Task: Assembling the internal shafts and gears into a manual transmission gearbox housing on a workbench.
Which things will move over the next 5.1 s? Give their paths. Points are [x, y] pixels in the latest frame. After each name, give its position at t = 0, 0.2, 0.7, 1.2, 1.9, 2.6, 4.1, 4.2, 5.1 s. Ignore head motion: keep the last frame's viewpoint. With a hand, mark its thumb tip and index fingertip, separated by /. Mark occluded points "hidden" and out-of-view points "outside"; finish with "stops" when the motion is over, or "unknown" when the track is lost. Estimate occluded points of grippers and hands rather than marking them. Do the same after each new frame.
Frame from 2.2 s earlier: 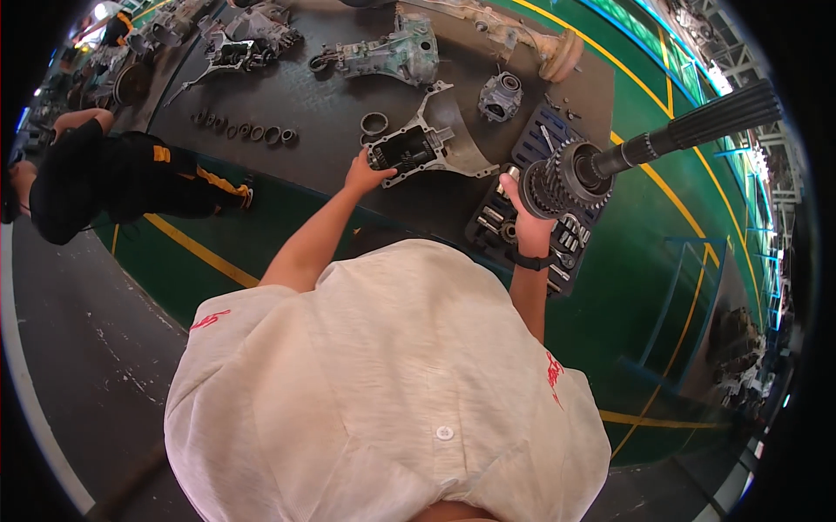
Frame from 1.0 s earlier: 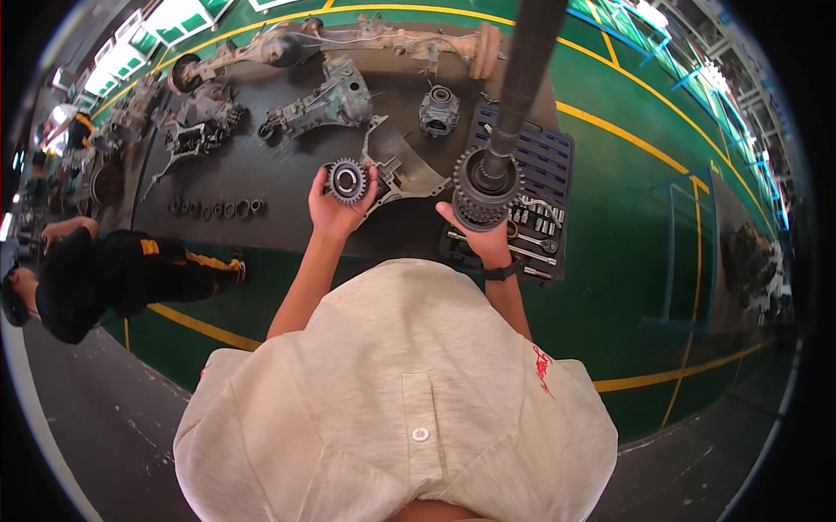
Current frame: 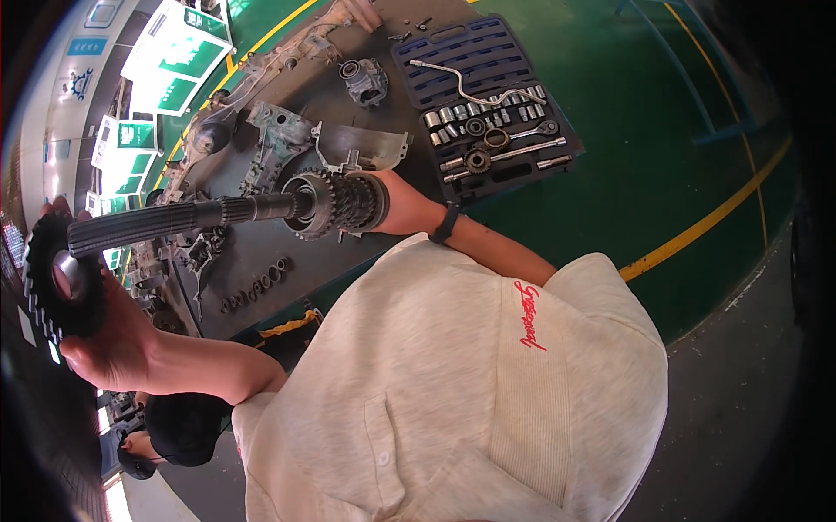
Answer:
splined transmission shaft with gear stack: [287, 205] [281, 215] [279, 209] [254, 210] [249, 204] [175, 144] [273, 198] [302, 172] [383, 106]
helical steel gear: [65, 277] [67, 260] [169, 215] [288, 203] [275, 205] [179, 154] hidden hidden [332, 258]
left hand: [59, 344]/[41, 232] [61, 329]/[46, 219] [196, 257]/[136, 179] [328, 228]/[241, 153] [311, 245]/[239, 147] [206, 191]/[171, 98] unknown
right hand: [349, 229]/[337, 196] [348, 231]/[336, 199] [350, 227]/[337, 193] [350, 224]/[340, 191] [341, 220]/[330, 185] [294, 182]/[298, 141] [332, 228]/[317, 189] [334, 224]/[321, 186] [349, 189]/[352, 145]

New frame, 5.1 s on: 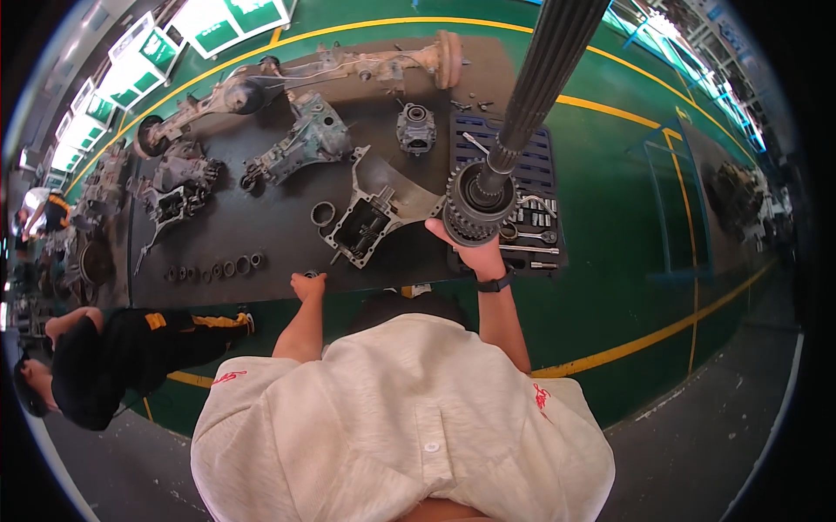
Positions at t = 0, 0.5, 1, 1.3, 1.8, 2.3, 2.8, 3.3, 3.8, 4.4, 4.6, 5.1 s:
splined transmission shaft with gear stack: [492, 179] [526, 190] [648, 249] [674, 267] [663, 236] [620, 216] [604, 220] [602, 219] [601, 225] [600, 221] [630, 217] [649, 210]
brass synchronizer ring: [508, 231] [508, 231] [508, 231] [508, 231] [519, 211] [749, 158] [686, 269] [664, 262] [654, 260] [655, 261] [655, 244] [641, 222]
left hand: [324, 273]/[302, 275] [329, 273]/[306, 275] [338, 242]/[324, 241] [498, 247]/[497, 235] [521, 210]/[515, 208] [722, 179]/[738, 160] [655, 258]/[677, 253] [622, 278]/[644, 271] [636, 279]/[640, 228] [635, 282]/[650, 233] [647, 273]/[649, 221] [543, 235]/[523, 200]
right hand: [428, 228]/[447, 193] [436, 231]/[458, 201] [541, 253]/[564, 247] [594, 267]/[608, 261] [612, 257]/[626, 235] [586, 254]/[598, 226] [566, 265]/[581, 227] [566, 265]/[581, 226] [568, 267]/[582, 225] [569, 269]/[581, 227] [568, 259]/[586, 221] [571, 252]/[588, 233]

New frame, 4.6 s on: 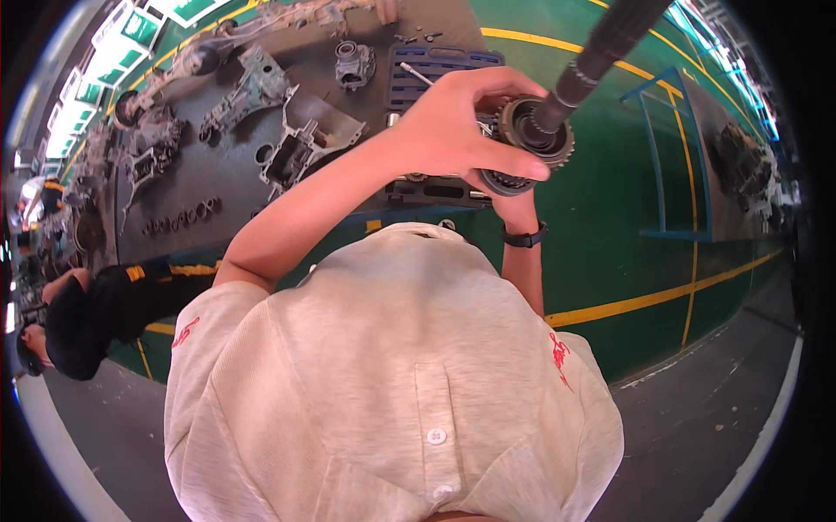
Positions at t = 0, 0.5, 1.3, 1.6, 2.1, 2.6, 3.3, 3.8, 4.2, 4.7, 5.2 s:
splined transmission shaft with gear stack: [546, 120] [585, 117] [628, 127] [574, 118] [492, 111] [484, 111] [463, 92] [467, 62] [478, 79] [493, 87] [497, 79]
brass synchronizer ring: [537, 128] [567, 129] [614, 137] [566, 131] [500, 123] [496, 125] [481, 105] [477, 59] [486, 71] hidden hidden
splined synchronizer hub: hidden hidden [401, 144] [350, 69] outside outside [551, 76] [520, 33] [555, 65] [590, 73] [585, 65]
left hand: [535, 174]/[543, 106] [439, 148]/[422, 114] [393, 142]/[405, 143] [309, 88]/[379, 57] outside outside [490, 102]/[499, 39] [468, 41]/[466, 8] [495, 84]/[502, 17] [546, 100]/[531, 19] [558, 91]/[518, 18]
right hand: [458, 171]/[483, 126] [480, 168]/[502, 147] [533, 166]/[552, 154] [509, 171]/[523, 141] [472, 172]/[481, 130] [468, 172]/[472, 139] [471, 160]/[477, 130] [490, 134]/[501, 117] [486, 138]/[499, 110] [486, 146]/[498, 111] [487, 136]/[504, 105]

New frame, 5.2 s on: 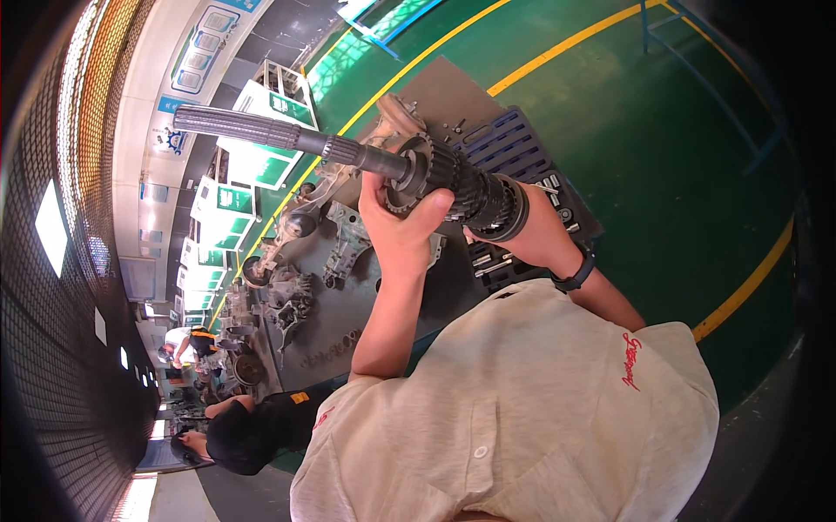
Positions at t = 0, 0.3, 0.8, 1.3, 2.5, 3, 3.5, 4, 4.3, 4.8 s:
splined transmission shaft with gear stack: [451, 185] [446, 196] [402, 178] [372, 201] [370, 187] [423, 171] [472, 193] [462, 200] [434, 204] [406, 193]
splined synchronizer hub: [421, 176] [414, 186] [389, 203] [327, 262] [325, 271] [363, 279] [397, 274] [374, 283] [352, 287] [407, 201]
left hand: [446, 195]/[405, 146] [430, 234]/[420, 138] [416, 224]/[373, 165] [328, 305]/[347, 216] [349, 301]/[312, 244] [392, 308]/[339, 251] [422, 302]/[378, 247] [393, 311]/[358, 258] [361, 310]/[351, 269] [250, 236]/[258, 210]
right hand: [468, 237]/[473, 199] [461, 253]/[460, 213] [438, 264]/[432, 211] [415, 312]/[394, 248] [422, 294]/[407, 255] [462, 289]/[447, 251] [468, 297]/[455, 257] [450, 306]/[438, 265] [430, 309]/[420, 268] [404, 278]/[401, 247]

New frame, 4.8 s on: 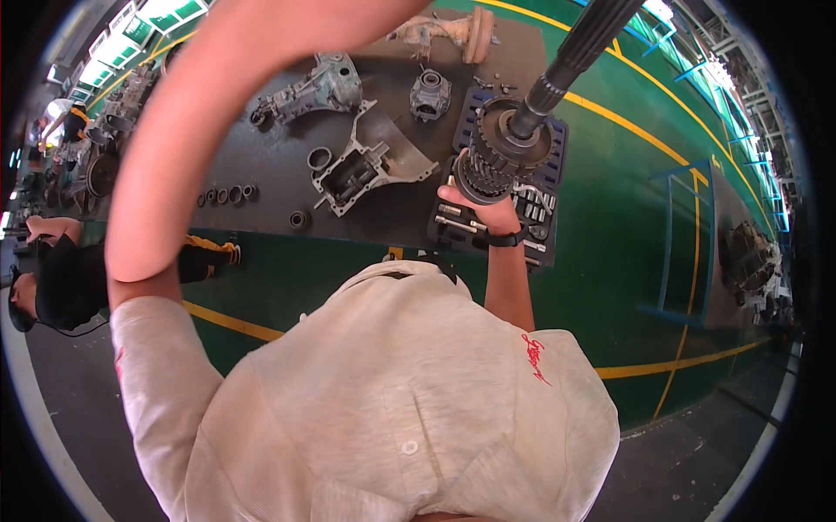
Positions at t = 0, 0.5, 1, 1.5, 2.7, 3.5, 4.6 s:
splined transmission shaft with gear stack: [521, 127] [520, 115] [512, 121] [491, 135] [478, 127] [513, 142] [370, 104]
splined synchronizer hub: [513, 133] [514, 124] [499, 131] [477, 145] [466, 137] [498, 150] [374, 116]
internally toothed synchronizer sleeve: [319, 159] [319, 159] [319, 159] [319, 159] [319, 159] [325, 158] [215, 13]
left hand: [560, 34]/[533, 7] [250, 53]/[254, 52] [318, 228]/[290, 212] [320, 231]/[297, 213] [304, 197]/[285, 192] [340, 170]/[324, 153] [248, 31]/outside
right hand: [438, 193]/[453, 158] [452, 179]/[463, 159] [421, 177]/[439, 162] [408, 175]/[410, 176] [378, 199]/[398, 165] [412, 179]/[431, 173] [344, 186]/[351, 134]

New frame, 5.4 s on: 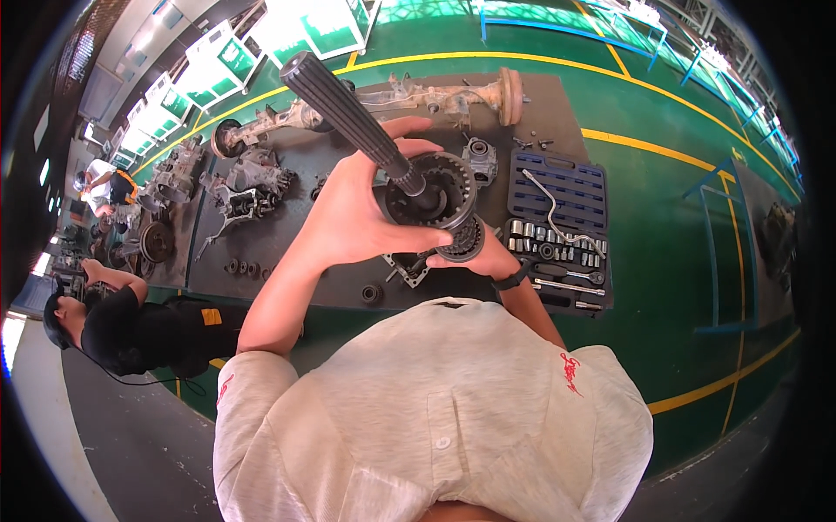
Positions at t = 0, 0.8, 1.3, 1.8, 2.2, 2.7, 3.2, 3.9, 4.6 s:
splined transmission shaft with gear stack: [421, 193] [441, 190] [435, 211] [441, 213] [442, 208] [479, 187] [512, 155] [461, 219] [438, 248]
splined synchronizer hub: [428, 201] [443, 205] [440, 220] [445, 224] [447, 220] [479, 198] [509, 163] [464, 230] [443, 255]
internally toothed synchronizer sleeve: [431, 192] [430, 197] [430, 212] [434, 220] [443, 218] [456, 203] [512, 166] [440, 235] [450, 238]
left hand: [434, 236]/[423, 124] [446, 247]/[437, 141] [422, 262]/[445, 142] [438, 264]/[453, 165] [452, 262]/[446, 149] [473, 275]/[433, 153] [477, 272]/[468, 215] [493, 303]/[449, 141] [502, 292]/[409, 189]
right hand: [429, 265]/[425, 224] [432, 266]/[426, 215] [434, 281]/[426, 226] [436, 280]/[426, 222] [437, 276]/[428, 214] [440, 261]/[439, 212] [442, 259]/[444, 237] [440, 268]/[436, 222] [434, 291]/[425, 257]

